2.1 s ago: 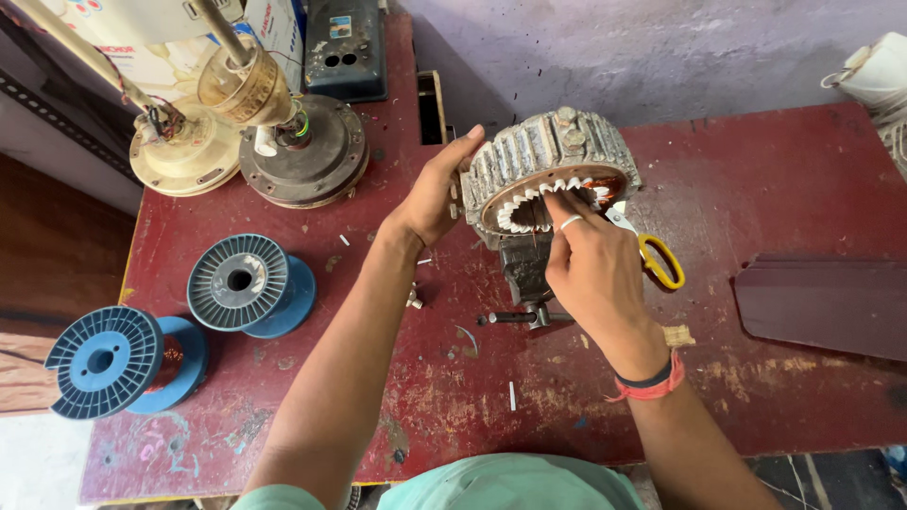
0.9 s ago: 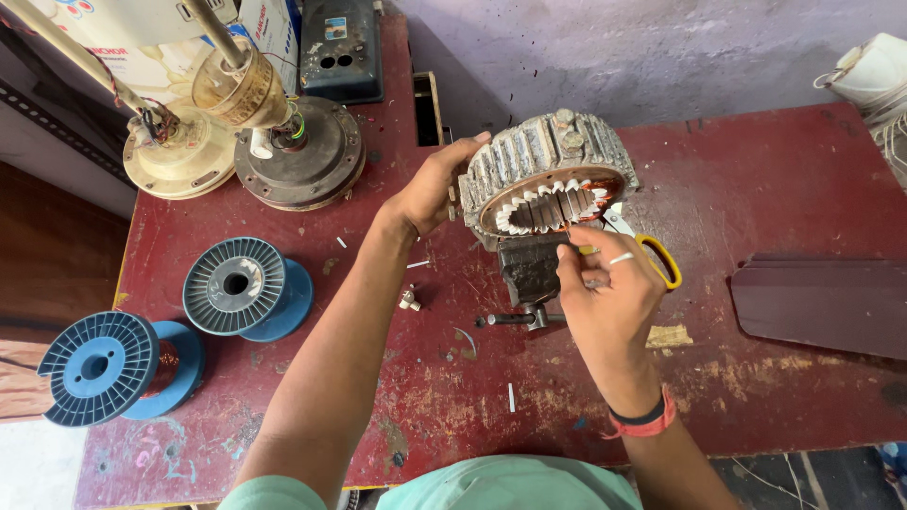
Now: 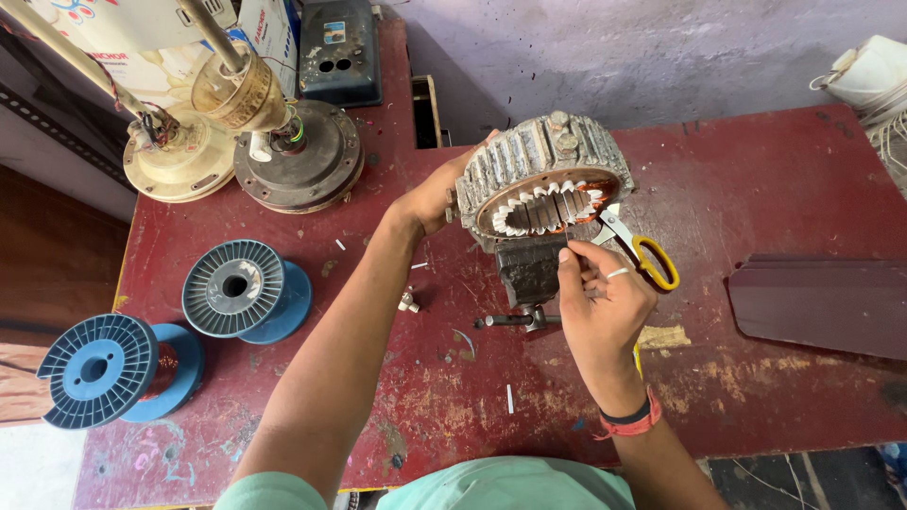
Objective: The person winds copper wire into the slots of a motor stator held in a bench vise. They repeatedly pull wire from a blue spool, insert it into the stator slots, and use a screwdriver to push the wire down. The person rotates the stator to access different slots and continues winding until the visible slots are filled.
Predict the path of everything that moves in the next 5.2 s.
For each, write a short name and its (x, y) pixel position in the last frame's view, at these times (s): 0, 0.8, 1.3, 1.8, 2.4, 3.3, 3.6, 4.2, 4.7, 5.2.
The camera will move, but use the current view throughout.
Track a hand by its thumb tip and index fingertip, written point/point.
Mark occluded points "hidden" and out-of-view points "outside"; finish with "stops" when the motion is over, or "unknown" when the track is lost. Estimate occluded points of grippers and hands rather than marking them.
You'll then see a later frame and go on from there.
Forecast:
thin copper wire: (565, 232) (565, 243) (567, 242) (567, 246) (560, 267) (566, 257) (556, 230) (577, 241) (570, 255) (565, 282)
left hand: (488, 138)/(519, 145) (475, 171)/(495, 160) (455, 188)/(487, 167) (551, 236)/(532, 200) (540, 241)/(530, 205) (542, 242)/(533, 205) (541, 241)/(534, 206) (507, 288)/(465, 225) (483, 396)/(482, 372) (471, 433)/(475, 428)
right hand: (566, 253)/(573, 241) (562, 278)/(567, 266) (561, 279)/(567, 268) (566, 276)/(575, 264) (549, 320)/(555, 306) (560, 234)/(556, 178) (564, 234)/(555, 186) (606, 253)/(616, 215) (584, 266)/(588, 262) (505, 389)/(506, 382)

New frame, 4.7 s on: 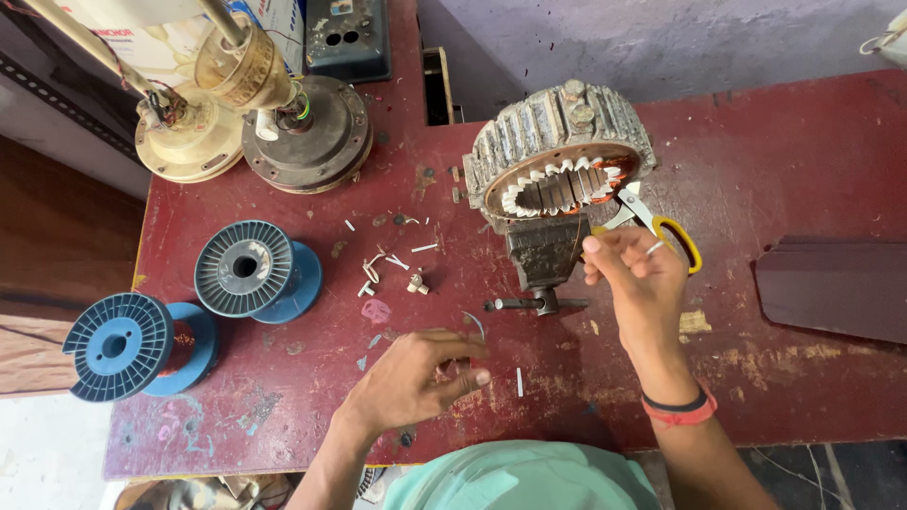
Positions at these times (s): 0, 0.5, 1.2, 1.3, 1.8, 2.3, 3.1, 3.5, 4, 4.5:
thin copper wire: (578, 235) (573, 263) (563, 230) (557, 230) (571, 241) (571, 234) (581, 271) (580, 259) (546, 227) (549, 221)
left hand: (484, 380)/(484, 355) (471, 416)/(476, 411) (510, 299)/(512, 262) (524, 276)/(535, 242) (550, 272)/(575, 237) (545, 267)/(572, 232) (565, 255)/(561, 238) (554, 248)/(551, 233) (525, 259)/(516, 243) (536, 267)/(547, 230)
right hand: (592, 247)/(596, 242) (509, 371)/(510, 364) (579, 246)/(586, 236) (572, 235)/(580, 229) (560, 274)/(557, 273) (569, 243)/(571, 239) (612, 298)/(624, 290) (627, 285)/(621, 269) (591, 229)/(575, 213) (583, 217)/(566, 200)

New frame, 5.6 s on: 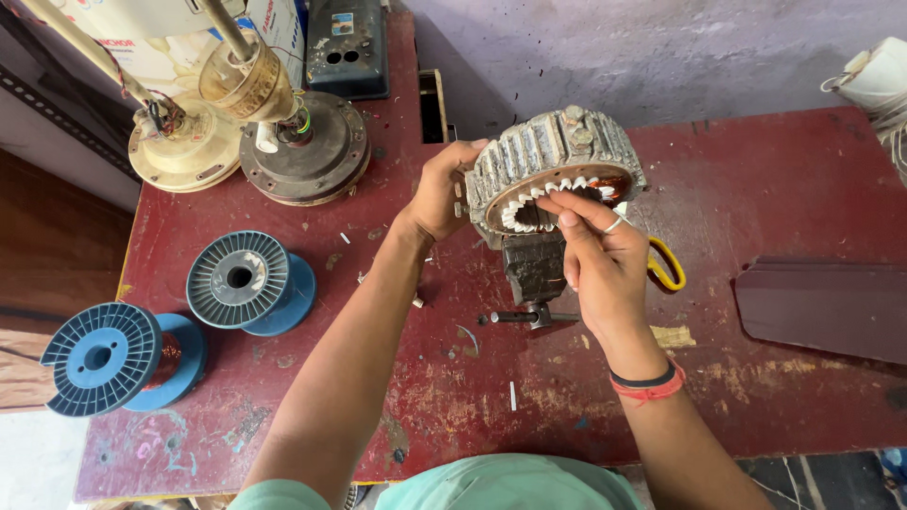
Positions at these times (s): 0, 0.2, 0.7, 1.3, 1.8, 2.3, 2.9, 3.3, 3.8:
thin copper wire: (544, 220) (543, 218) (566, 222) (562, 212) (551, 219) (553, 221) (563, 214) (555, 217) (566, 213)
right hand: (569, 214)/(556, 195) (570, 213)/(560, 194) (569, 248)/(575, 233) (560, 224)/(559, 232) (551, 233)/(558, 229) (551, 236)/(556, 233) (562, 228)/(560, 243) (558, 228)/(563, 229) (565, 228)/(565, 245)

